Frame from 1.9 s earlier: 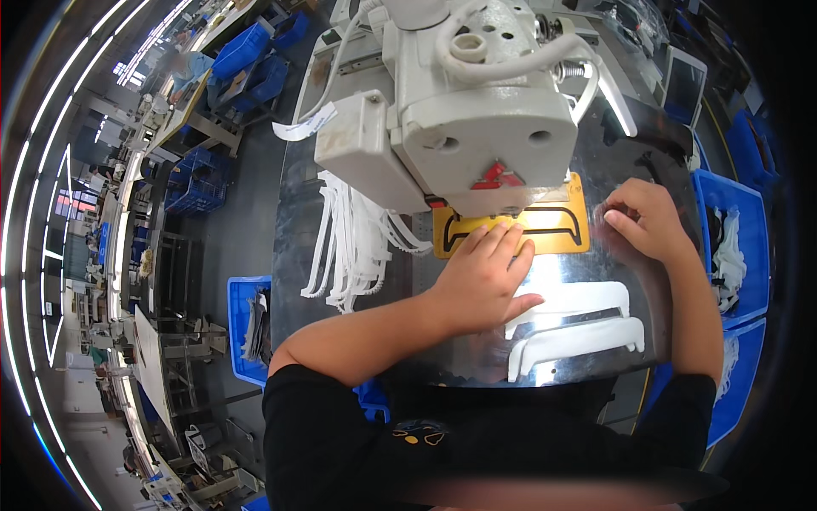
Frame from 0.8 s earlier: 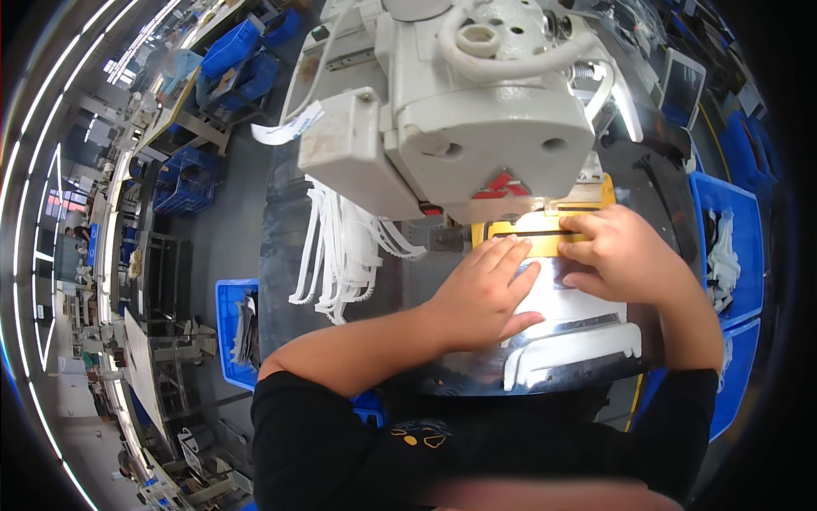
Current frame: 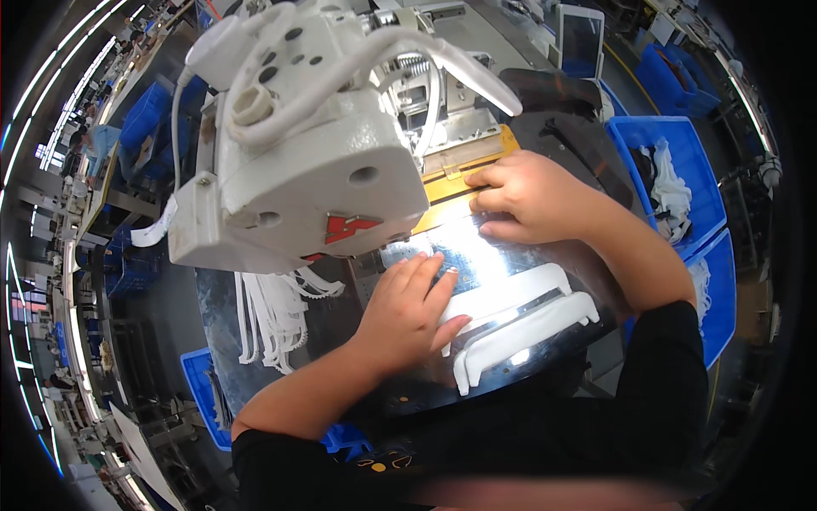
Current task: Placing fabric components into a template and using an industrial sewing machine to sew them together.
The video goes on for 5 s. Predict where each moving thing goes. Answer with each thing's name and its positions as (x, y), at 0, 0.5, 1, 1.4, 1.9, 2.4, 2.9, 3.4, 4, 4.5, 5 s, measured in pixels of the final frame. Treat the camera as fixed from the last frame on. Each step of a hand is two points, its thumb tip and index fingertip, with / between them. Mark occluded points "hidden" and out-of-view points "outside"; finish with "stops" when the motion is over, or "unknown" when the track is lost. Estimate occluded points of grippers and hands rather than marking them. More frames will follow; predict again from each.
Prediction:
yellow hinged sewing template: (449, 187) (445, 193) (442, 200) (438, 207) (419, 228) (401, 245) (354, 257) (337, 260) (336, 259) (342, 261) (360, 257)
left hand: (460, 318)/(450, 273) (453, 315)/(442, 275) (429, 292)/(394, 245) (428, 300)/(392, 250) (425, 298)/(391, 246) (432, 299)/(401, 246) (423, 300)/(389, 244) (420, 298)/(384, 235) (424, 299)/(385, 237) (426, 305)/(385, 247) (430, 322)/(409, 268)
right hand: (491, 230)/(483, 209) (484, 236)/(480, 214) (484, 238)/(481, 221) (482, 247)/(473, 230) (478, 252)/(457, 231) (479, 259)/(455, 232) (469, 272)/(434, 247) (468, 271)/(433, 247) (467, 271)/(434, 248) (467, 271)/(433, 247) (496, 391)/(436, 375)

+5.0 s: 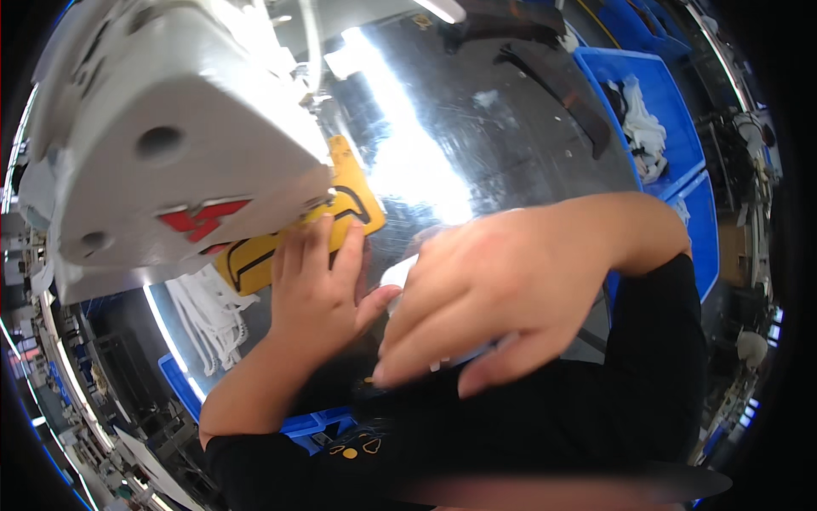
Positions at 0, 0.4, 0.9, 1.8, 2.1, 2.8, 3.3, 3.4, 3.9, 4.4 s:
yellow hinged sewing template: (296, 226) (320, 210) (331, 211) (422, 167) (434, 161) (431, 156) (421, 154) stops
dark fabric piece with white lining: hidden hidden hidden hidden (432, 159) (413, 167) (428, 190) (432, 227) (169, 353) hidden
left hand: (387, 288)/(353, 230) (394, 294)/(371, 226) (399, 296)/(377, 232) (397, 296)/(378, 236) (392, 293)/(373, 232) (396, 290)/(374, 229) (403, 288)/(361, 221) (417, 292)/(374, 224) (170, 405)/(173, 396) (215, 365)/(201, 358)
right hand: (468, 381)/(390, 371) (539, 453)/(451, 503) (429, 226)/(418, 209) (452, 169)/(440, 153) (457, 95)/(444, 86) (467, 205)/(473, 192) (470, 163)/(476, 156) (484, 193)/(491, 189) (452, 213)/(459, 194) (445, 234)/(441, 211)

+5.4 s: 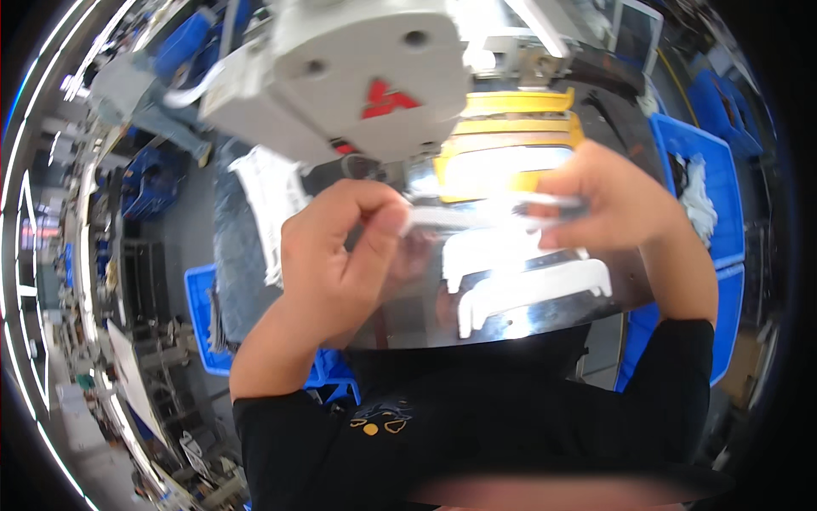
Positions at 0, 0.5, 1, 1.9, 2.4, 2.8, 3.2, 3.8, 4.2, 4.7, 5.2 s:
thin white curved strip: (472, 217) (520, 140) (515, 149) (518, 149) (519, 149) (502, 149) (503, 147) (526, 144) hidden hidden hidden
wide white lining piece: (507, 247) (507, 247) (507, 247) (507, 247) (507, 247) (507, 247) (519, 247) (496, 234) (503, 179) (493, 165) (495, 166)
left hand: (397, 217)/(396, 212) (443, 210)/(442, 180) (471, 230)/(466, 181) (439, 233)/(440, 184) (439, 232)/(439, 186) (443, 231)/(444, 189) (453, 253)/(444, 237) (467, 255)/(458, 232) (465, 276)/(481, 252) (457, 243)/(453, 193) (449, 236)/(448, 190)
right hand: (542, 247)/(541, 224) (549, 164)/(564, 172) (569, 166)/(587, 173) (558, 166)/(587, 168) (569, 174)/(595, 170) (539, 193)/(530, 182) (527, 195)/(527, 179) (515, 248)/(514, 230) (501, 172)/(502, 166) (489, 164)/(497, 157) (495, 166)/(509, 155)

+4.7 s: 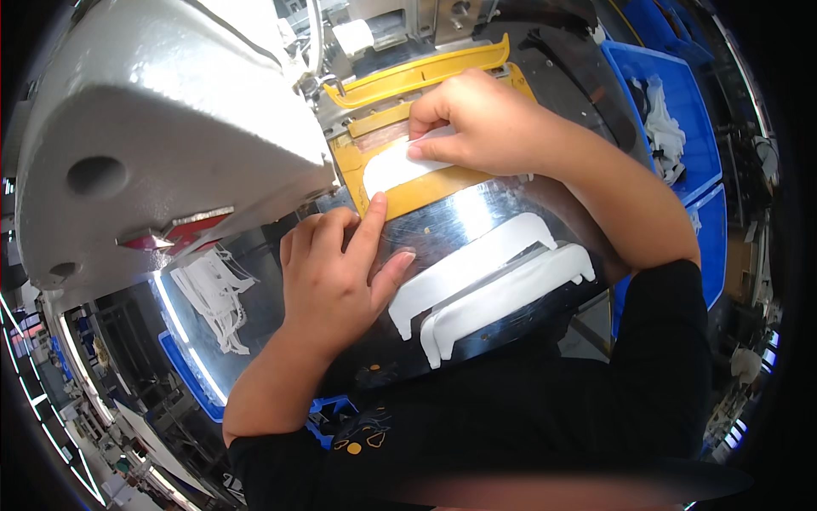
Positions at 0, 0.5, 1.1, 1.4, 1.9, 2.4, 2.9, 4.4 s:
wide white lining piece: (421, 153) (425, 152) (445, 144) (447, 145) (443, 147) (447, 146) (447, 146) hidden
dark fabric piece with brown stripe: hidden hidden hidden hidden hidden (582, 91) (591, 80) (404, 167)
left hand: (402, 258)/(381, 203) (390, 251)/(374, 201) (375, 249)/(367, 199) (374, 243)/(368, 192) (371, 243)/(364, 193) (370, 257)/(358, 221) (376, 254)/(366, 219) (380, 246)/(375, 204)
right hand: (417, 155)/(425, 140) (424, 153)/(440, 132) (499, 135)/(521, 126) (507, 138)/(528, 128) (546, 153)/(535, 143) (555, 41)/(563, 28) (568, 50)/(571, 45) (401, 158)/(419, 139)

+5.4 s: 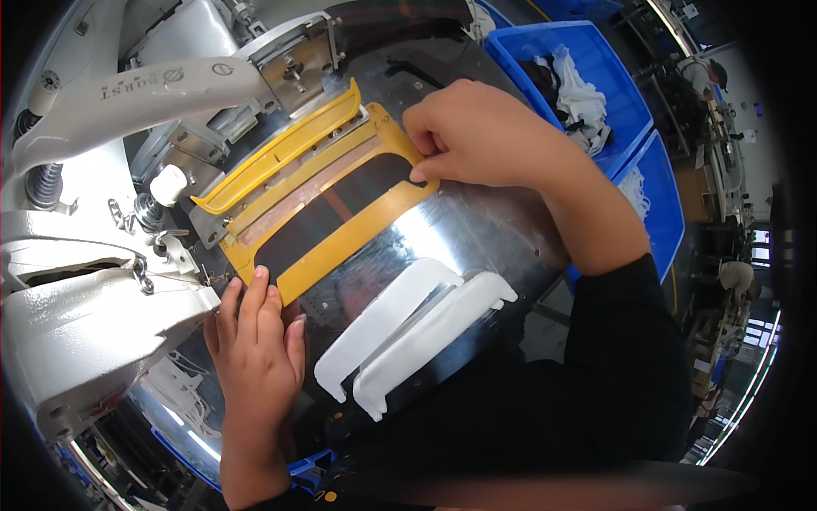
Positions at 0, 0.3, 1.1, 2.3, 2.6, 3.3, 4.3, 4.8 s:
yellow hinged sewing template: (329, 204) (329, 204) (329, 204) (292, 221) (292, 225) (292, 208) (326, 169) (328, 159)
left hand: (288, 324)/(267, 290) (291, 323)/(268, 290) (300, 320)/(293, 305) (329, 312)/(296, 268) (331, 317)/(298, 271) (326, 314)/(291, 262) (346, 331)/(316, 281) (310, 324)/(273, 288)
right hand: (422, 170)/(444, 156) (451, 183)/(424, 177) (406, 45)/(392, 77) (371, 99)/(390, 115) (372, 114)/(392, 120) (581, 85)/(474, 87) (338, 235)/(305, 218) (344, 220)/(314, 204)

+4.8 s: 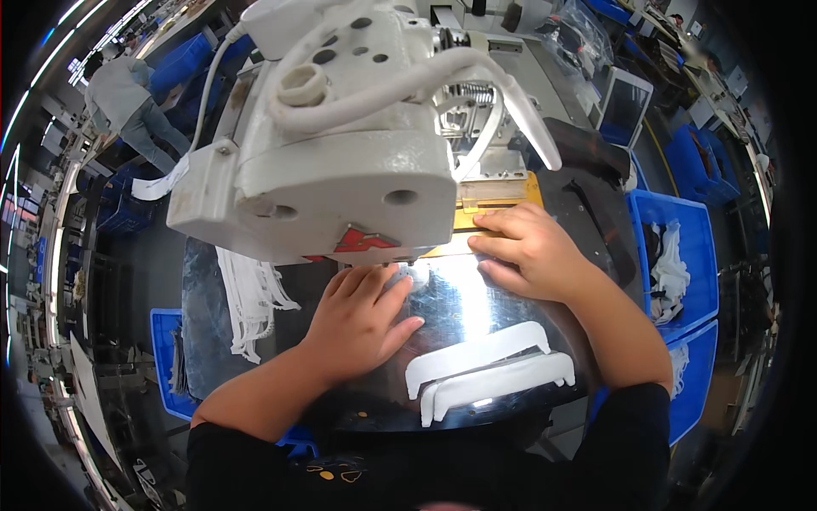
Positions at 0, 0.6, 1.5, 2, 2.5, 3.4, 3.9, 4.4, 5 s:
yellow hinged sewing template: (470, 222) (463, 231) (437, 240) (447, 240) (373, 266) (330, 237) (318, 258) (340, 263) (370, 273)
left hand: (414, 328)/(407, 284) (406, 317)/(393, 270) (405, 317)/(389, 271) (402, 317)/(382, 278) (395, 311)/(367, 261) (393, 300)/(355, 243) (387, 308)/(361, 265) (393, 310)/(367, 261) (402, 338)/(383, 290)
right hand: (488, 269)/(476, 246) (482, 273)/(473, 250) (470, 284)/(461, 266) (461, 284)/(448, 269) (466, 276)/(456, 258) (479, 255)/(481, 237) (470, 258)/(472, 243) (465, 251)/(471, 242) (467, 242)/(475, 241)

